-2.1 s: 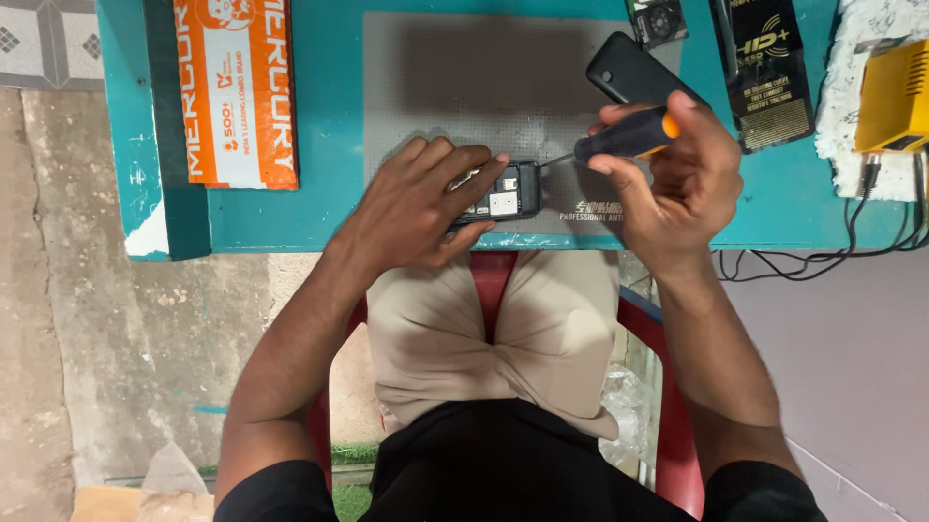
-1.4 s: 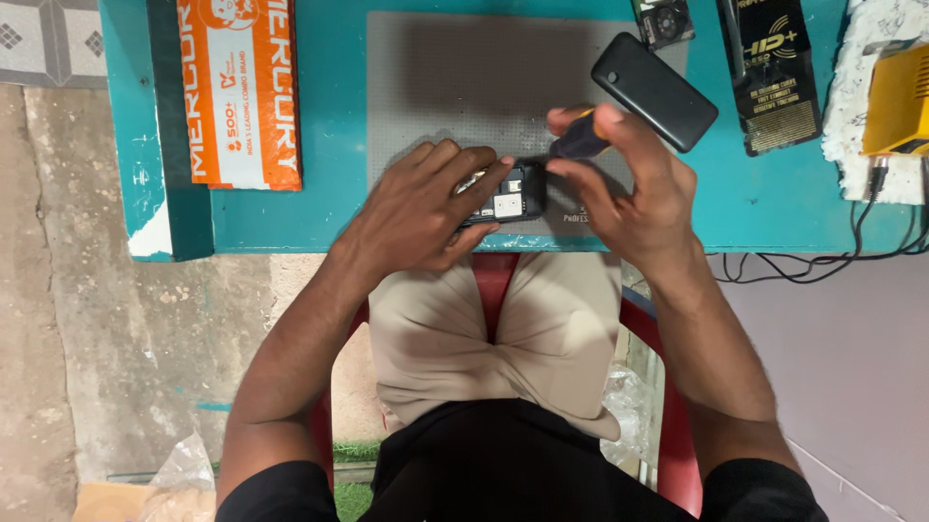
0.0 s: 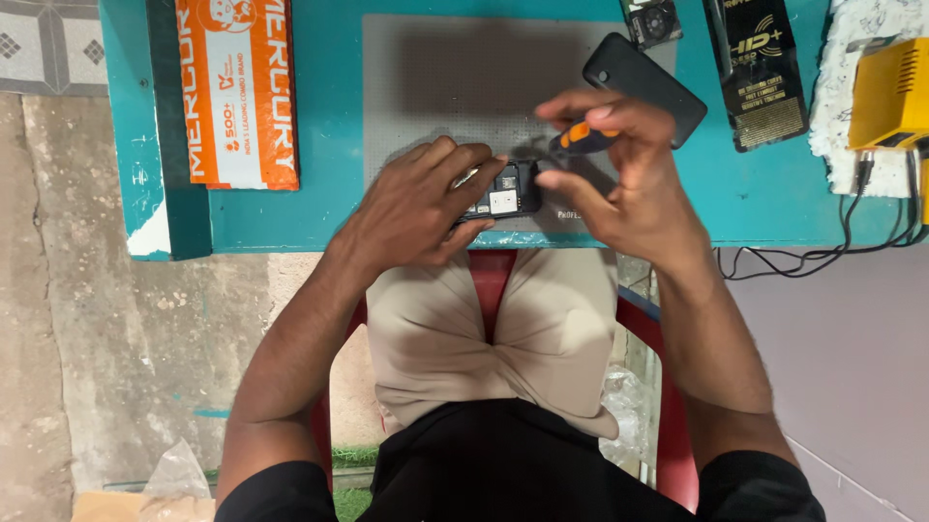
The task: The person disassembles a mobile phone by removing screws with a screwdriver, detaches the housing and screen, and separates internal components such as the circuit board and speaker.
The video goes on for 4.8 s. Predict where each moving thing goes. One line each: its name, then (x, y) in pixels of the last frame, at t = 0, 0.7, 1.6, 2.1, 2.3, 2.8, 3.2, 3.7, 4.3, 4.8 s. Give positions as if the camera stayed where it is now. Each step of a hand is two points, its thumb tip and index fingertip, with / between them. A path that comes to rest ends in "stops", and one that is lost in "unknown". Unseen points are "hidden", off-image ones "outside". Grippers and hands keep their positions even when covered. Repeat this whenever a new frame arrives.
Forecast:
black and orange screwdriver: (573, 141) (573, 141) (568, 152) (576, 144) (574, 147) (567, 144) (575, 143) (574, 148) (608, 124) (594, 111)
black phone inner chassis: (491, 191) (489, 191) (490, 191) (490, 192) (491, 190) (490, 190) (490, 191) (491, 191) (485, 167) (495, 150)
left hand: (488, 228)/(499, 158) (486, 232)/(498, 160) (483, 231)/(503, 156) (487, 232)/(502, 158) (488, 230)/(502, 157) (487, 229)/(500, 158) (486, 230)/(501, 159) (488, 230)/(503, 157) (490, 210)/(484, 122) (504, 180)/(489, 101)
right hand: (553, 172)/(600, 128) (536, 160)/(592, 99) (569, 164)/(577, 133) (564, 173)/(595, 130) (540, 162)/(577, 132) (557, 166)/(581, 140) (567, 172)/(602, 125) (540, 187)/(597, 139) (593, 154)/(611, 73) (503, 225)/(531, 101)

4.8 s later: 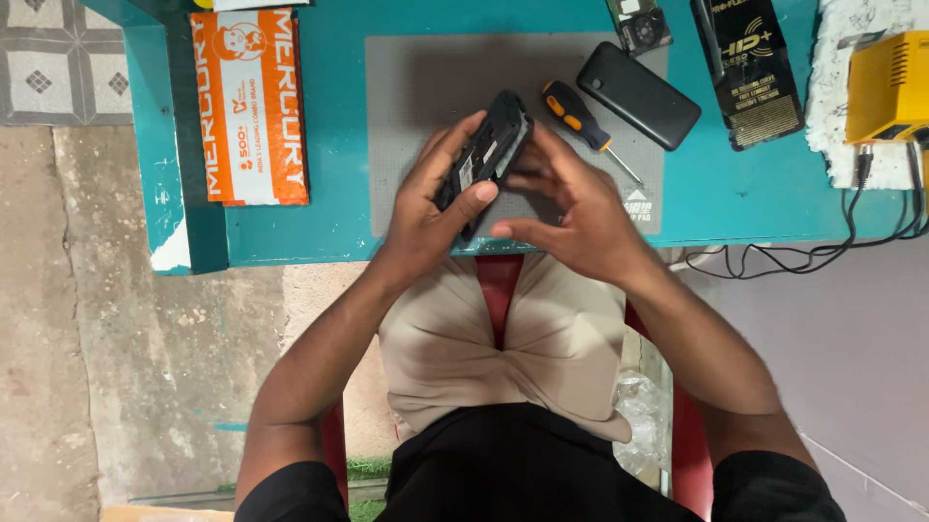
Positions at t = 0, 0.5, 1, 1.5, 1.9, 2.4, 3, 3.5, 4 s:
black phone inner chassis: (486, 160) (510, 154) (467, 139) (444, 140) (429, 134) (338, 126) (320, 124) (327, 127) (333, 134)
phone front housing with keypad and window: hidden (479, 136) (501, 142) (474, 135) (472, 128) (487, 92) (488, 94) (477, 94) (388, 99)
phone circuit board with screen: hidden hidden hidden (447, 136) (429, 132) (337, 123) (320, 123) (326, 125) (333, 132)
left hand: (495, 186)/(480, 114) (482, 174)/(471, 104) (469, 165)/(471, 108) (430, 150)/(462, 117) (410, 133)/(450, 112) (309, 126)/(339, 88) (297, 127)/(329, 92) (303, 132)/(343, 98) (314, 142)/(333, 100)
right hand: (496, 230)/(517, 112) (508, 207)/(531, 107) (499, 198)/(517, 95) (477, 183)/(485, 93) (484, 177)/(483, 91) (526, 82)/(493, 89) (530, 80)/(503, 95) (523, 83)/(496, 90) (409, 133)/(410, 100)

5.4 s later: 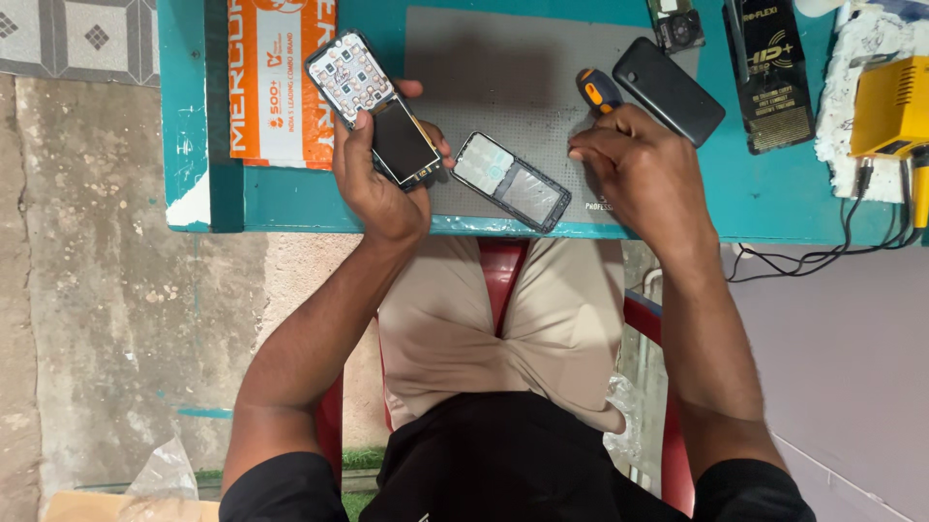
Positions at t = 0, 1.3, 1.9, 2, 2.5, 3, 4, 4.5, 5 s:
left hand: (356, 115)/(379, 78) (340, 113)/(361, 75) (339, 112)/(359, 70) (338, 112)/(358, 69) (341, 111)/(364, 70) stops
right hand: (574, 151)/(575, 137) (486, 70)/(491, 58) (471, 37)/(460, 30) (484, 62)/(476, 50) (501, 84)/(500, 74) (454, 79)/(456, 67) (446, 81)/(452, 71) (451, 89)/(457, 79) (441, 42)/(445, 25)

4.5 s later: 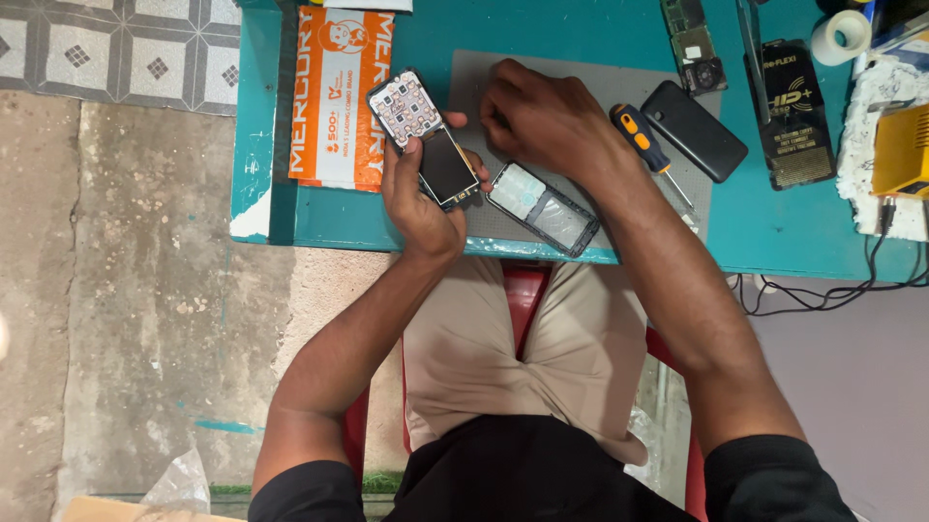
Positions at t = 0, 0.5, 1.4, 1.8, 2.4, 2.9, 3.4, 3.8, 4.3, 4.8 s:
black and orange screwdriver: (646, 148) (646, 148) (646, 148) (643, 143) (705, 157) (715, 162) stops
black phone back cover: (694, 132) (694, 132) (694, 132) (674, 105) (730, 130) (734, 130) (737, 144) stops
black phone inner chassis: (424, 141) (424, 140) (426, 143) (424, 142) (434, 149) (444, 148) (443, 149) (425, 149) (410, 159) (537, 155)
phone front housing with keypad and window: (543, 209) (543, 209) (543, 209) (543, 209) (543, 209) (543, 209) (545, 215) (557, 122) (459, 150) (451, 147)
phone circuit board with screen: (424, 139) (424, 139) (426, 142) (424, 140) (434, 147) (444, 147) (443, 148) (425, 148) (410, 157) (537, 154)
left hand: (407, 141)/(425, 108) (408, 142)/(428, 109) (409, 142)/(427, 110) (408, 144)/(430, 117) (420, 149)/(439, 122) (430, 148)/(450, 125) (429, 149)/(449, 122) (409, 151)/(435, 122) (396, 173)/(399, 115) (535, 162)/(543, 132)
right hand: (496, 126)/(502, 117) (489, 86)/(494, 73) (550, 60)/(555, 53) (618, 168)/(659, 134) (692, 176)/(715, 170) (682, 172)/(732, 158) (548, 253)/(572, 215) (541, 159)/(574, 137) (453, 209)/(469, 177) (569, 221)/(571, 178)

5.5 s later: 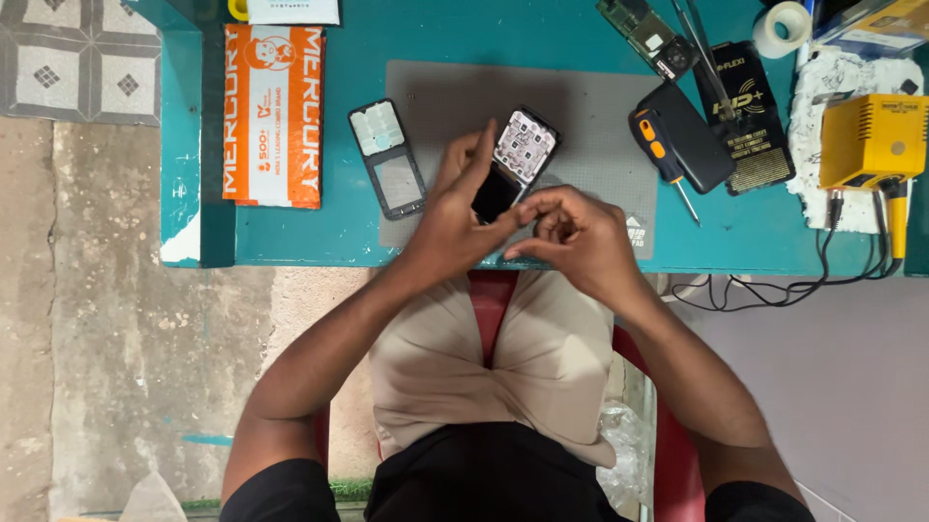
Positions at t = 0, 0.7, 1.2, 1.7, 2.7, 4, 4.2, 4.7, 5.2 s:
black phone inner chassis: (511, 170) (521, 196) (520, 196) (519, 197) (517, 184) (499, 187) (501, 191) stops
phone circuit board with screen: (511, 168) (523, 195) (523, 195) (522, 195) (520, 184) (524, 184) (528, 186) (543, 167) (547, 164)
left hand: (526, 209)/(494, 117) (508, 230)/(502, 159) (504, 226)/(497, 170) (494, 214)/(493, 170) (490, 211)/(471, 131) (487, 197)/(486, 146) (482, 192)/(483, 143) (480, 185)/(482, 142) (480, 185)/(482, 140)
right hand: (516, 244)/(531, 210) (548, 229)/(553, 178) (549, 227)/(552, 180) (544, 233)/(553, 184) (532, 228)/(556, 172) (534, 229)/(547, 181) (540, 223)/(549, 183) (567, 201)/(565, 182) (579, 189)/(576, 173)

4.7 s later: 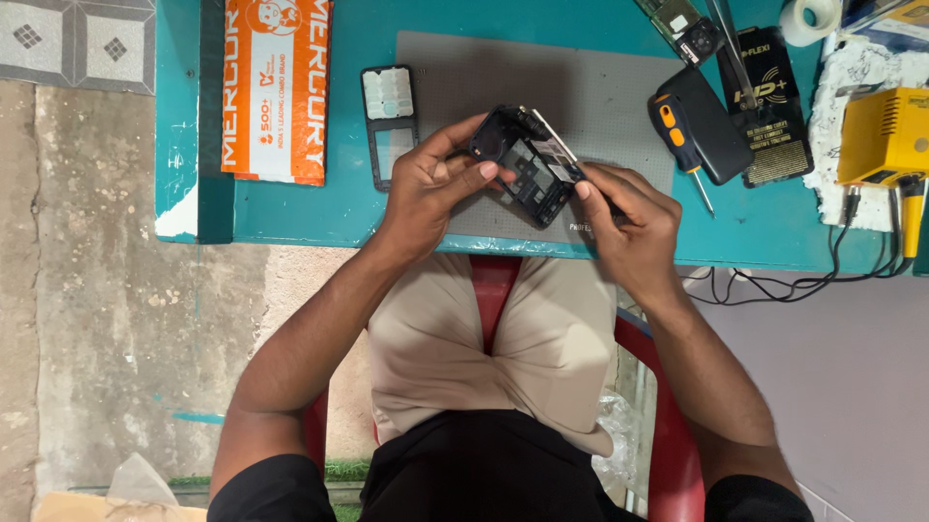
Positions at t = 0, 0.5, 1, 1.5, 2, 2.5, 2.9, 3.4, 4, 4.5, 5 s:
black phone inner chassis: (520, 170) (517, 174) (519, 175) (516, 168) (504, 155) stops
phone circuit board with screen: (557, 149) (559, 146) (563, 147) (561, 153) (560, 155) (562, 155) (560, 158) (555, 167) (562, 159) (576, 139) (576, 137)
left hand: (490, 166)/(493, 120) (491, 166)/(493, 118) (489, 166)/(492, 119) (485, 161)/(478, 108) (477, 152)/(464, 98) stops
right hand: (581, 186)/(579, 166) (593, 173)/(589, 157) (604, 166)/(595, 151) (607, 167)/(595, 155) (607, 167)/(594, 156) (609, 166)/(597, 156) (605, 166)/(594, 156) (552, 143)/(559, 132) (571, 134)/(569, 137) (597, 118)/(590, 119) (599, 121)/(590, 116)

